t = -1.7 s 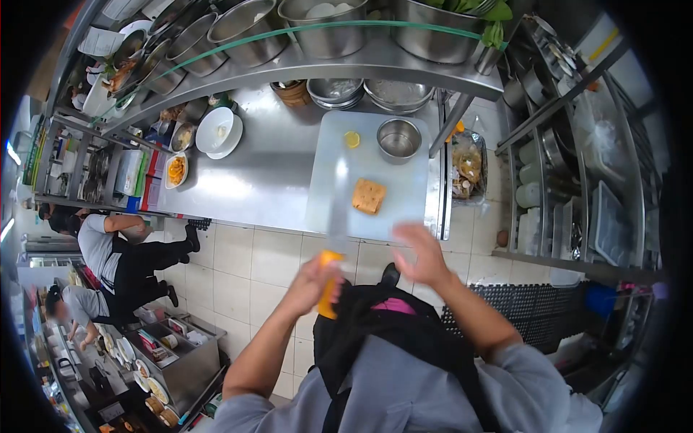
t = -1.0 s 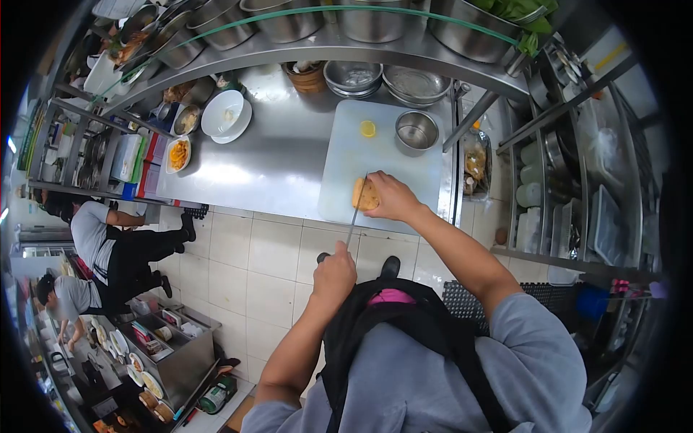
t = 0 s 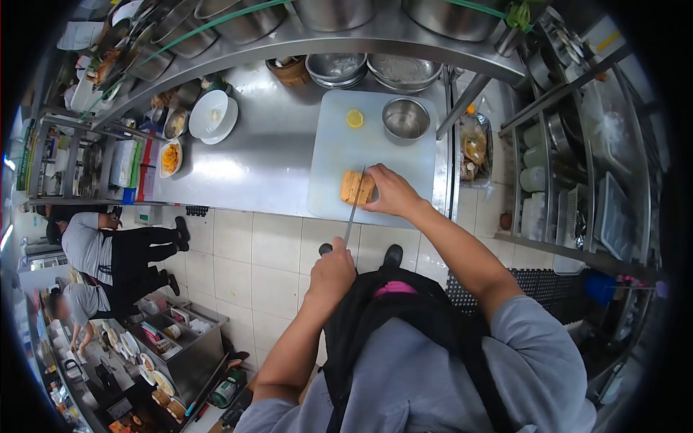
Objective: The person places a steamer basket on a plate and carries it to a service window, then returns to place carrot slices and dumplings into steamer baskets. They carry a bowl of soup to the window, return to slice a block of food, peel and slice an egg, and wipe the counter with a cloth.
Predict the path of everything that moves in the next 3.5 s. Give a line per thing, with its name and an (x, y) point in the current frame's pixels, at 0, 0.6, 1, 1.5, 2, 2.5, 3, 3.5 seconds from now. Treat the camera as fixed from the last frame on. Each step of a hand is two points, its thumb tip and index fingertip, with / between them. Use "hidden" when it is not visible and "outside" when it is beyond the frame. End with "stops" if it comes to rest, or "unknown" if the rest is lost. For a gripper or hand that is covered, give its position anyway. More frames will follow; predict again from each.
chef's knife with orange handle: (352, 219) (352, 214) (358, 212) (328, 227) (341, 216) (347, 206) (352, 210) (354, 205)
left hand: (348, 247)/(338, 246) (351, 238)/(342, 234) (355, 234)/(348, 230) (331, 249)/(324, 249) (340, 244)/(332, 242) (346, 230)/(339, 229) (351, 237)/(342, 235) (355, 229)/(345, 226)
right hand: (366, 203)/(369, 171) (367, 205)/(367, 172) (366, 206)/(366, 173) (361, 199)/(343, 172) (356, 201)/(354, 169) (357, 200)/(354, 168) (365, 203)/(363, 171) (366, 201)/(365, 171)

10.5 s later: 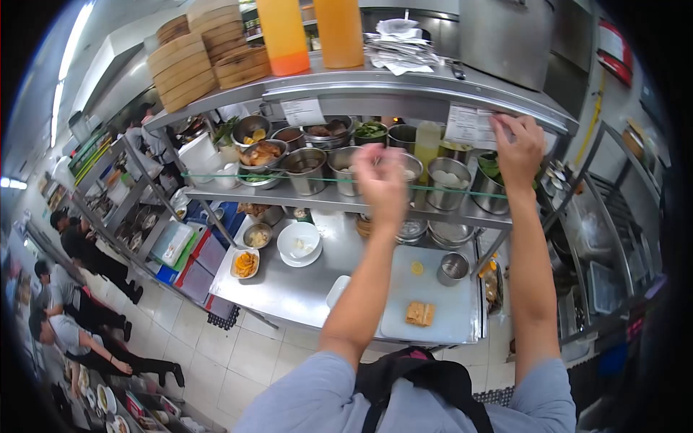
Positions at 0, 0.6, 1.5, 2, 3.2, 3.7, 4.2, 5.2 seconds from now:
golden fried block of food: (420, 314) (420, 314) (420, 314) (421, 312) (354, 290) stops
boiled egg: hidden hidden hidden hidden hidden hidden (499, 293) (462, 309)
paper order ticket: (302, 111) (402, 122) hidden hidden hidden hidden hidden (376, 114)
left hand: (395, 146)/(378, 143) (397, 125)/(395, 129) (336, 279)/(334, 270) (403, 317)/(408, 291) unknown
right hand: (496, 119)/(501, 115) (435, 152)/(435, 146) (416, 163)/(408, 162) (429, 325)/(438, 301) unknown

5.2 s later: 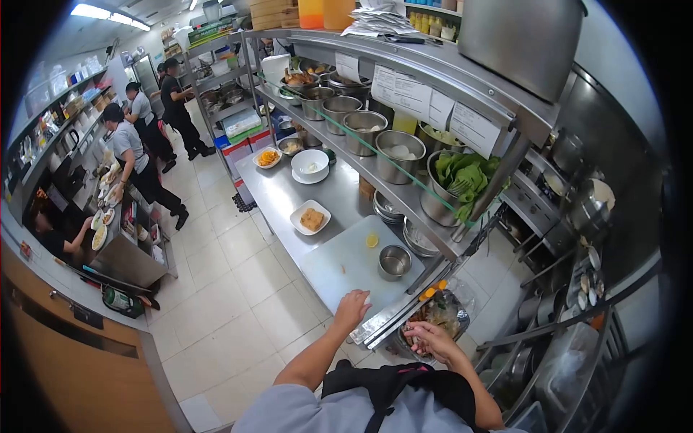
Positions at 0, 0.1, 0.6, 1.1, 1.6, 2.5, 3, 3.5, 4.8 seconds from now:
boiled egg: (366, 299) (365, 300) (455, 316) (478, 315) (481, 307) (487, 307) (491, 307) (493, 309) (502, 307)
left hand: (371, 303)/(368, 289) (370, 303)/(367, 289) (447, 312)/(450, 306) (470, 309)/(473, 307) (473, 302)/(480, 300) (486, 300)/(489, 299) (489, 300)/(490, 298) (489, 302)/(491, 299) (474, 318)/(477, 316)
right hand: (417, 327)/(410, 324) (419, 327)/(412, 326) (455, 317)/(456, 306) (479, 313)/(480, 303) (485, 306)/(483, 298) (493, 306)/(490, 297) (497, 307)/(492, 298) (500, 311)/(494, 301) (510, 307)/(509, 299)

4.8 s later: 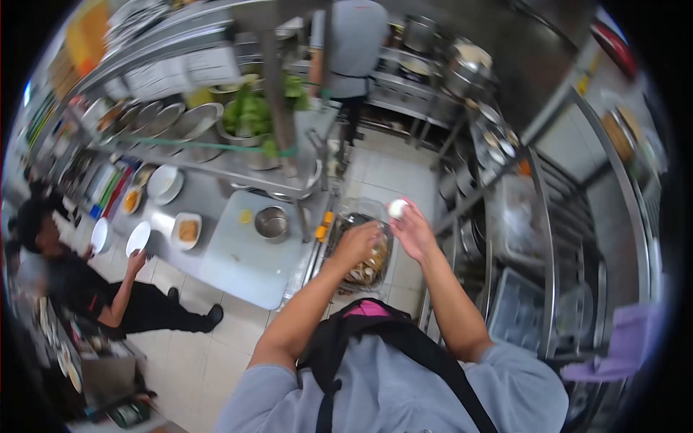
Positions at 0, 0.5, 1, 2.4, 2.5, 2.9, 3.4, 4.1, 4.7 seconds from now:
boiled egg: (397, 209) (393, 222) (390, 217) (387, 217) (391, 216) (389, 227) (390, 225) (401, 222) (425, 234)
left hand: (375, 235)/(377, 230) (390, 215)/(390, 212) (374, 209)/(383, 212) (374, 210)/(383, 212) (370, 210)/(381, 214) (382, 216)/(383, 212) (381, 215)/(383, 216) (380, 209)/(382, 216) (367, 269)/(370, 264)
right hand: (406, 205)/(400, 197) (398, 218)/(391, 207) (397, 215)/(391, 204) (392, 219)/(392, 207) (398, 216)/(395, 204) (396, 218)/(390, 212) (390, 227)/(391, 213) (405, 216)/(395, 209) (431, 228)/(421, 224)

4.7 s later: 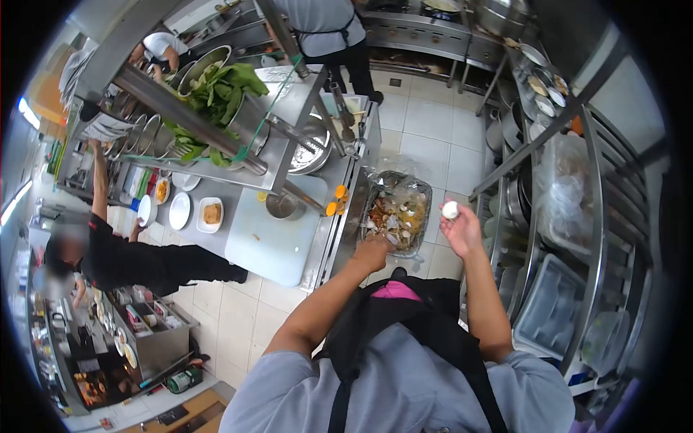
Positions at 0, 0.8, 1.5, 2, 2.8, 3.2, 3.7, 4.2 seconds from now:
chef's knife with orange handle: hidden (247, 301) (240, 268) (234, 274) (258, 275) (252, 264) (245, 224) (242, 226)
boiled egg: (450, 210) (442, 229) (291, 235) (267, 240) (263, 243) (268, 242) (279, 248) (250, 235)
boiled egg half: hidden hidden hidden hidden hidden (253, 242) (242, 242) (231, 241)
left hand: (386, 246)/(391, 240) (247, 308)/(243, 290) (236, 300)/(234, 284) (231, 288)/(231, 286) (251, 292)/(248, 290) (245, 285)/(242, 281) (254, 240)/(249, 231) (230, 238)/(229, 231)
right hand: (457, 204)/(446, 197) (441, 220)/(438, 216) (283, 240)/(286, 222) (261, 241)/(262, 231) (262, 246)/(260, 237) (266, 246)/(267, 236) (275, 247)/(276, 240) (243, 236)/(246, 227)

